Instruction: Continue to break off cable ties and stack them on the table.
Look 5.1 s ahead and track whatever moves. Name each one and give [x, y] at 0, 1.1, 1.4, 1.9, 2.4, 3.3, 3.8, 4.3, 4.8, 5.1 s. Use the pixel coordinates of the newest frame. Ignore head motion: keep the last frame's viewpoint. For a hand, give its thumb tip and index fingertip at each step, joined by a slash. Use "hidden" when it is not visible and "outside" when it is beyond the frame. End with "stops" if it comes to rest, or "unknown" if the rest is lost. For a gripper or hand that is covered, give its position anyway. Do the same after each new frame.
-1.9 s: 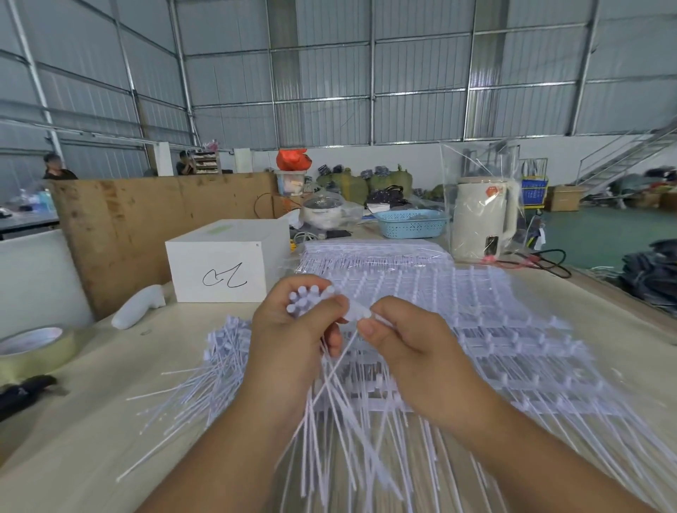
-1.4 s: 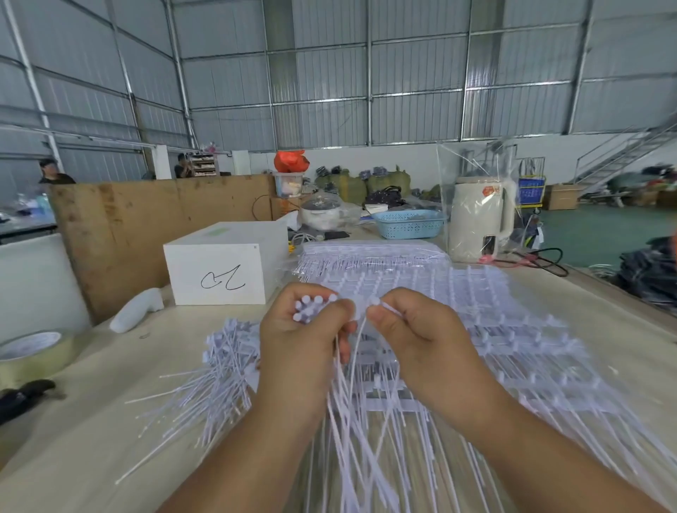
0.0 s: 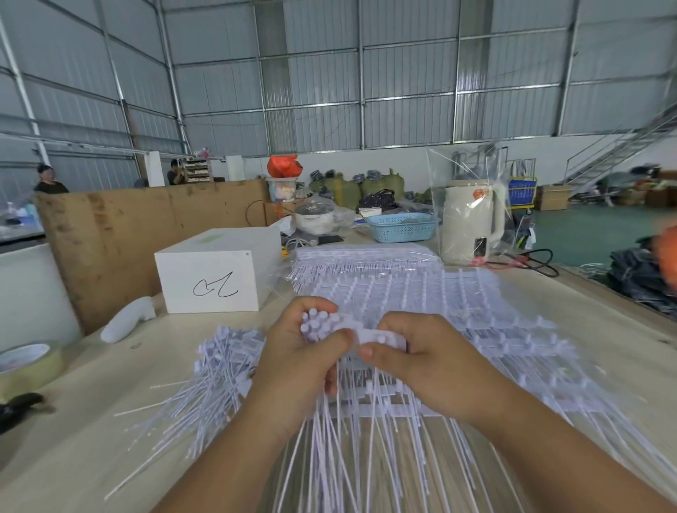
bunch of white cable ties: [333, 349] [331, 347] [322, 347] [340, 350] [352, 333] [357, 341] [358, 343] [360, 340] [234, 312] [243, 338]
left hand: [355, 334]/[341, 316] [345, 323]/[339, 308] [337, 319]/[327, 302] [354, 338]/[343, 310] [379, 377]/[364, 296] [396, 392]/[350, 270] [395, 391]/[345, 266] [374, 360]/[380, 359] [236, 337]/[230, 326] [254, 344]/[223, 328]
right hand: [357, 346]/[384, 364] [347, 332]/[355, 355] [350, 310]/[352, 339] [347, 338]/[361, 347] [338, 348]/[341, 312] [346, 335]/[355, 337] [343, 353]/[350, 343] [361, 316]/[371, 309] [352, 376]/[345, 396] [367, 407]/[348, 395]

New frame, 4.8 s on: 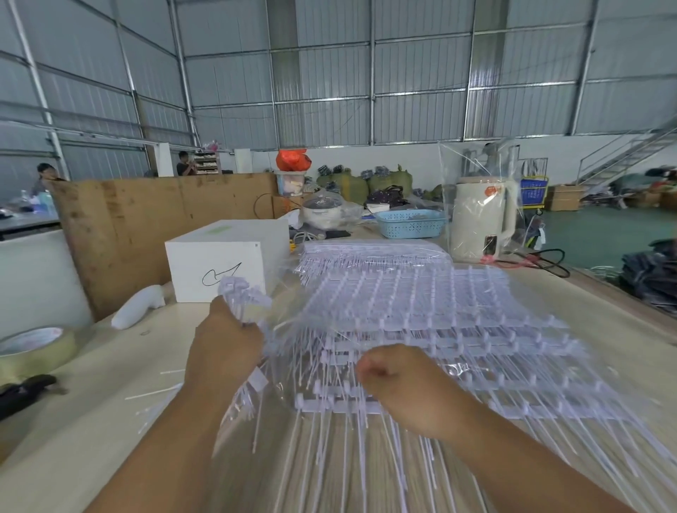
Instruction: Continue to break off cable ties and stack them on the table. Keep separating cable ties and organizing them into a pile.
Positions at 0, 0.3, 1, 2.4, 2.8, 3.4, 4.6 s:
bunch of white cable ties: [244, 301] [253, 327] [236, 340] hidden hidden hidden hidden
strip of joined white cable ties: [368, 407] [368, 407] [369, 405] [365, 353] [383, 318] [362, 343] [375, 333]
left hand: [245, 326]/[239, 316] [263, 334]/[232, 317] [361, 394]/[362, 379] [341, 347]/[363, 353] unknown
right hand: [361, 369]/[354, 388] [375, 399]/[355, 387] [374, 361]/[363, 358] [371, 340]/[370, 349] [388, 311]/[388, 316] [362, 336]/[379, 346] [356, 350]/[374, 371]

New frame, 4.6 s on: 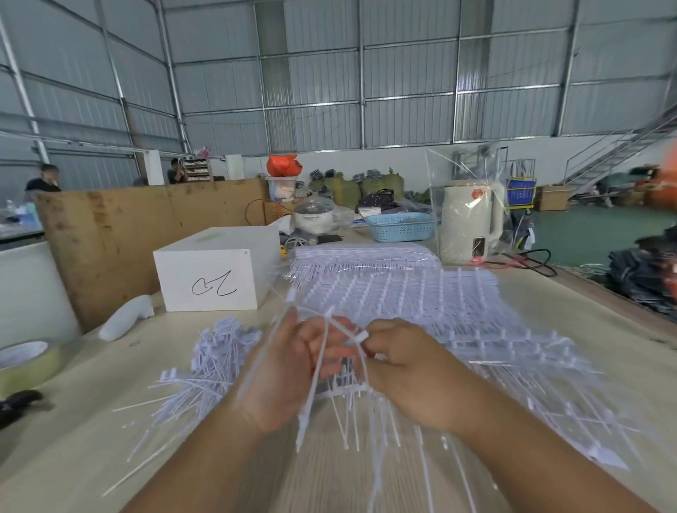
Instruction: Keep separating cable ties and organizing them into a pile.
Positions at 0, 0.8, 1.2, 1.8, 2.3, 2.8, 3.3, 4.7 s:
strip of joined white cable ties: [361, 338] [373, 349] [376, 355] [356, 339] [367, 327] [366, 334] [372, 320] [357, 297]
right hand: [341, 357]/[360, 377] [358, 351]/[389, 370] [369, 359]/[396, 374] [351, 358]/[414, 371] [365, 341]/[368, 329] [354, 339]/[339, 315] [354, 350]/[387, 343] [378, 279]/[378, 304]

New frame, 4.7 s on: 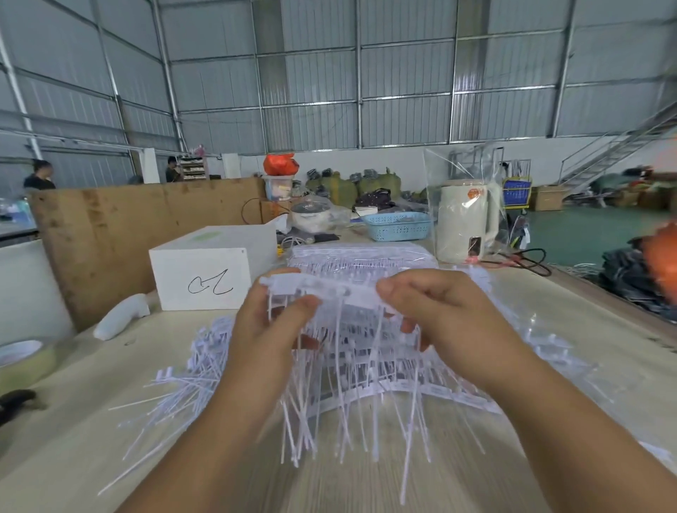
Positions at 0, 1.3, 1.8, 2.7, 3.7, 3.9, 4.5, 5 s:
strip of joined white cable ties: [354, 295] [282, 228] [348, 295] [367, 276] [402, 279] [385, 283] [446, 309] [458, 317]
left hand: [314, 300]/[309, 275] [252, 272]/[267, 283] [318, 300]/[303, 290] [266, 282]/[257, 252] [295, 282]/[299, 285] [299, 284]/[296, 285] [351, 335]/[347, 346] [356, 324]/[354, 356]
right hand: [375, 278]/[375, 303] [337, 441]/[370, 440] [379, 314]/[373, 287] [445, 285]/[408, 253] [414, 282]/[421, 278] [397, 295]/[393, 281] [359, 320]/[358, 333] [373, 328]/[381, 353]

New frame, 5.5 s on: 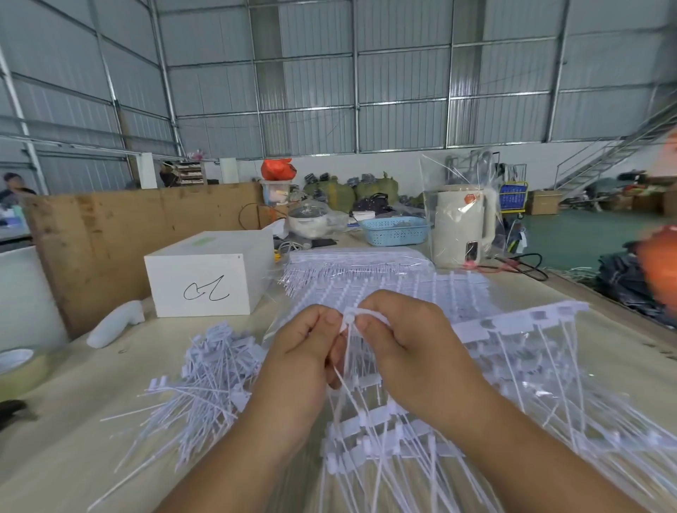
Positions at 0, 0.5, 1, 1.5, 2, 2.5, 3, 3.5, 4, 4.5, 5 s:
strip of joined white cable ties: [460, 332] [441, 334] [447, 335] [462, 330] [464, 318] [478, 329] [481, 337] [463, 346] [472, 344] [473, 340] [487, 342]
small bunch of white cable ties: hidden hidden hidden hidden hidden hidden hidden hidden [323, 384] [305, 383] [320, 374]
left hand: [338, 312]/[340, 353] [334, 335]/[346, 339] [355, 346]/[368, 345] [327, 331]/[344, 342] [340, 329]/[352, 322] [351, 335]/[353, 340] [353, 333]/[366, 336] [336, 319]/[347, 309] [326, 318]/[329, 312] [336, 341]/[340, 331] [355, 322]/[354, 323]
right hand: [358, 314]/[359, 334] [339, 343]/[328, 313] [346, 332]/[356, 330] [374, 329]/[343, 292] [383, 316]/[352, 285] [352, 347]/[344, 346] [357, 342]/[367, 356] [350, 317]/[345, 335] [359, 307]/[355, 325] [337, 325]/[346, 316] [338, 335]/[342, 334]

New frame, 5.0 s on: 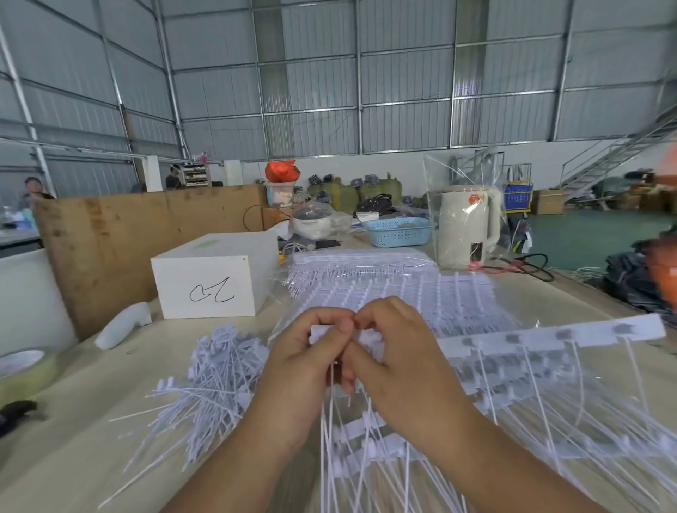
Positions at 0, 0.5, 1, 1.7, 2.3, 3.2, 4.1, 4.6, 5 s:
strip of joined white cable ties: [492, 344] [481, 361] [490, 363] [483, 353] [475, 360] [382, 339] [361, 341] [377, 348] [370, 347]
small bunch of white cable ties: [326, 376] [309, 374] [315, 348] [301, 354] [317, 352] [303, 338] [315, 353] [322, 343] [307, 340]
left hand: [360, 324]/[359, 325] [326, 314]/[333, 320] [348, 332]/[357, 340] [324, 313]/[334, 307] [361, 321]/[372, 337] [342, 318]/[342, 330] [368, 339]/[351, 333] [369, 334]/[368, 345] [343, 341]/[342, 337]
right hand: [343, 336]/[348, 335] [355, 342]/[346, 331] [352, 350]/[360, 360] [343, 343]/[353, 324] [343, 350]/[354, 326] [350, 340]/[370, 355] [346, 354]/[340, 301] [341, 360]/[343, 308] [352, 357]/[370, 362]

